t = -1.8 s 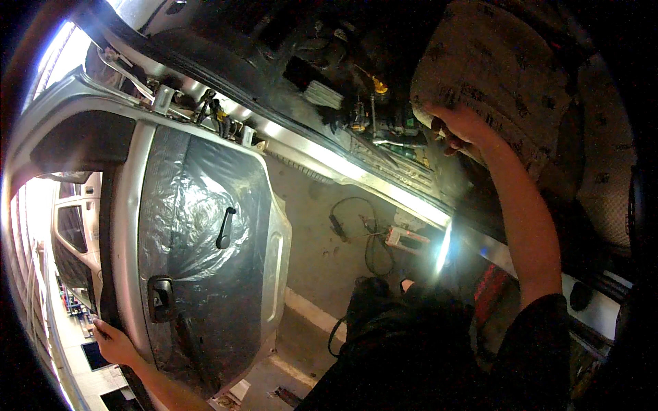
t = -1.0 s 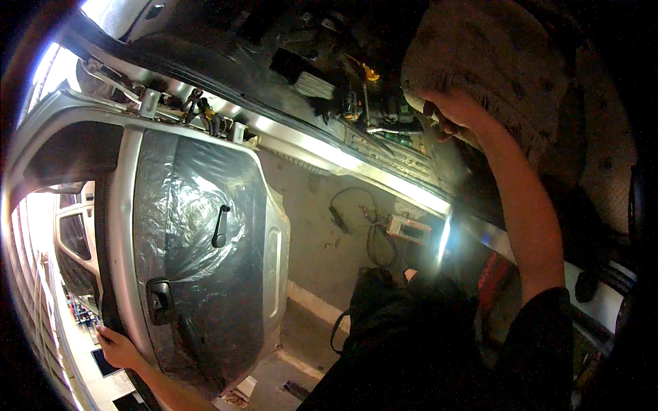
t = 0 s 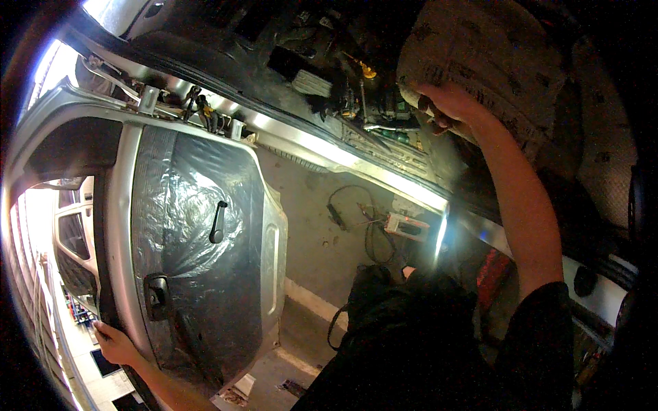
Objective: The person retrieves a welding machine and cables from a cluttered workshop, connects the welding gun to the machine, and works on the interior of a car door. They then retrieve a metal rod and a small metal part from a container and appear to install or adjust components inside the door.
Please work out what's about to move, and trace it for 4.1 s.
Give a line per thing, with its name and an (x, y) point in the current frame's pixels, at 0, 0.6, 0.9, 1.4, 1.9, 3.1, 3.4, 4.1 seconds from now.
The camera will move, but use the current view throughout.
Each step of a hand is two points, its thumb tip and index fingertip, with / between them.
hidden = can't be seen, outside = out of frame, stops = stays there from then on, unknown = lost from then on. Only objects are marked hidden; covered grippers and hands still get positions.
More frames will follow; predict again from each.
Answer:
left hand: (96, 322)/(95, 325) (97, 321)/(95, 325) (96, 320)/(96, 324) (97, 319)/(95, 322) (96, 319)/(97, 323) (97, 319)/(94, 325) (95, 315)/(92, 320) (151, 325)/(138, 328)
right hand: (410, 86)/(426, 108) (410, 83)/(422, 105) (409, 81)/(422, 105) (408, 84)/(422, 103) (410, 83)/(426, 105) (410, 84)/(421, 107) (419, 80)/(428, 103) (340, 79)/(347, 68)

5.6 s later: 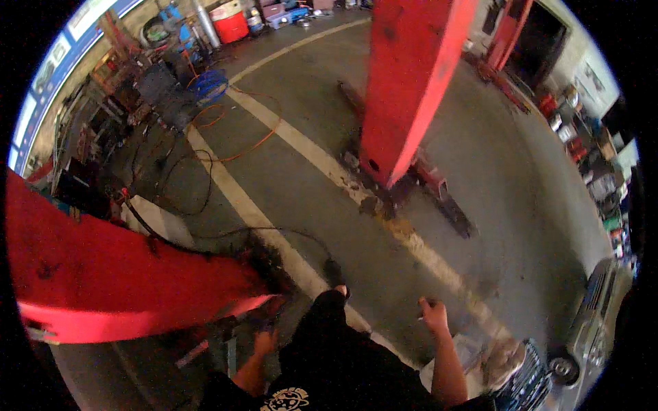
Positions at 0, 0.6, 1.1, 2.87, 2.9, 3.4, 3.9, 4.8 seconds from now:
small metal bolt: (421, 316) (416, 263) hidden hidden hidden hidden (290, 6) hidden
left hand: (276, 334)/(270, 337) (238, 232)/(236, 232) (240, 240)/(243, 244) (225, 63)/(225, 64) (225, 60)/(225, 61) (233, 37)/(232, 39) (245, 30)/(244, 31) (269, 8)/(268, 10)
right hand: (421, 300)/(422, 303) (409, 248)/(411, 256) (349, 165)/(358, 166) (296, 43)/(299, 46) (295, 42)/(298, 45) (290, 33)/(292, 36) (291, 4)/(292, 7) (283, 7)/(283, 9)

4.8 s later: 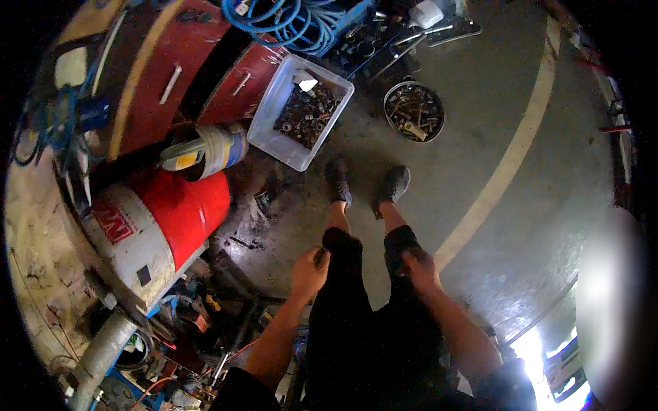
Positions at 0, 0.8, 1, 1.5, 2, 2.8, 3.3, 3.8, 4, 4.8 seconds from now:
left hand: (328, 254)/(322, 251) (359, 197)/(358, 199) (361, 195)/(360, 197) (361, 182)/(362, 186) (357, 179)/(357, 184) (360, 180)/(361, 185) (360, 177)/(364, 183) (360, 177)/(365, 183) (359, 178)/(364, 184) (360, 195)/(362, 199)
right hand: (407, 253)/(405, 253) (359, 221)/(359, 215) (362, 220)/(364, 212) (361, 207)/(362, 198) (355, 187)/(354, 188) (361, 191)/(361, 190) (361, 195)/(361, 188) (361, 199)/(361, 191) (362, 202)/(361, 194) (355, 210)/(355, 209)

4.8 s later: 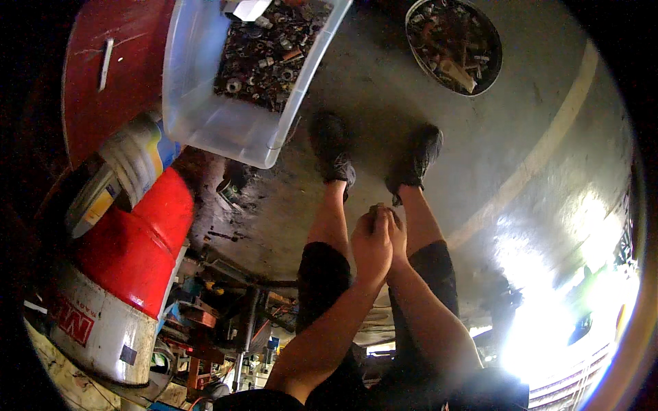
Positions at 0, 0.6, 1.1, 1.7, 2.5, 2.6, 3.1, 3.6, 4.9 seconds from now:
left hand: (383, 213)/(384, 212) (374, 215)/(370, 211) (259, 135)/(253, 128) (270, 87)/(263, 81) (271, 90)/(270, 72) (263, 91)/(261, 75) (269, 64)/(266, 56) (271, 42)/(264, 36) (267, 100)/(275, 117)
right hand: (370, 217)/(369, 214) (368, 216)/(363, 214) (363, 214)/(358, 212) (359, 216)/(353, 215) (359, 212)/(352, 213) (357, 213)/(352, 215) (357, 212)/(351, 213) (361, 209)/(353, 210) (358, 214)/(347, 213)

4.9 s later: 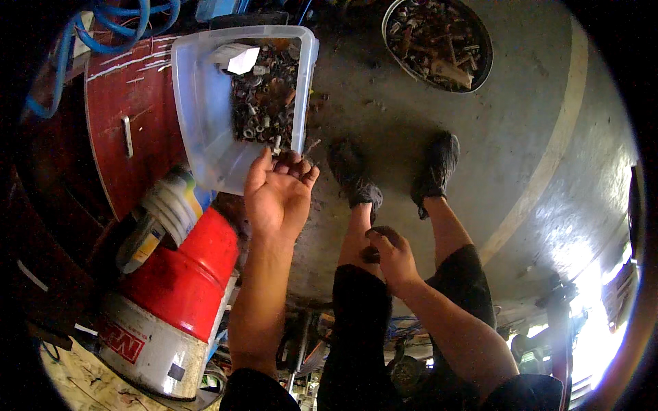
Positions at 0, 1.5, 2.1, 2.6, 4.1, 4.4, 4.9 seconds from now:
small dark metal nut: (280, 156) (274, 169) (279, 161) (276, 162) (281, 161) (281, 160) (275, 151)
left hand: (263, 151)/(273, 165) (279, 159)/(279, 161) (282, 149)/(280, 156) (278, 151)/(274, 159) (280, 152)/(276, 153) (280, 150)/(279, 153) (284, 138)/(284, 144)
right hand: (375, 235)/(367, 234) (363, 244)/(363, 239) (368, 242)/(366, 237) (367, 236)/(365, 236) stops

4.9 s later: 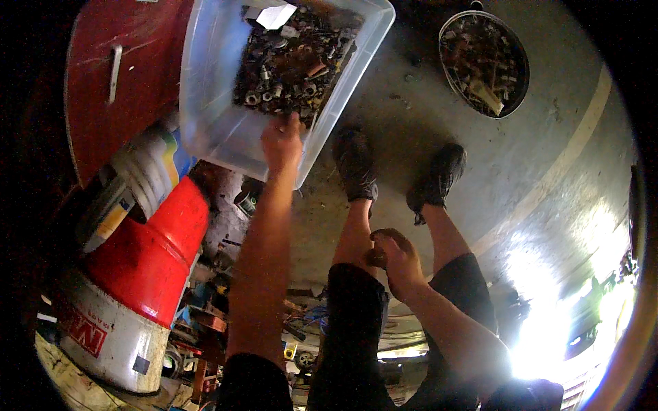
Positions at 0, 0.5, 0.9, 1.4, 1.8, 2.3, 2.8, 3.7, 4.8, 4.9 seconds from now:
small metal bolt: hidden hidden hidden hidden hidden outside outside outside (458, 397) (458, 397)
small dark metal nut: (284, 127) (294, 138) (309, 153) (351, 198) hidden hidden outside hidden hidden hidden
left hand: (298, 115)/(294, 120) (290, 99)/(285, 91) (280, 97)/(280, 98) (341, 195)/(349, 183) unknown
right hand: (381, 237)/(372, 237) (391, 239)/(382, 238) (389, 240)/(379, 237) (418, 286)/(415, 260) unknown

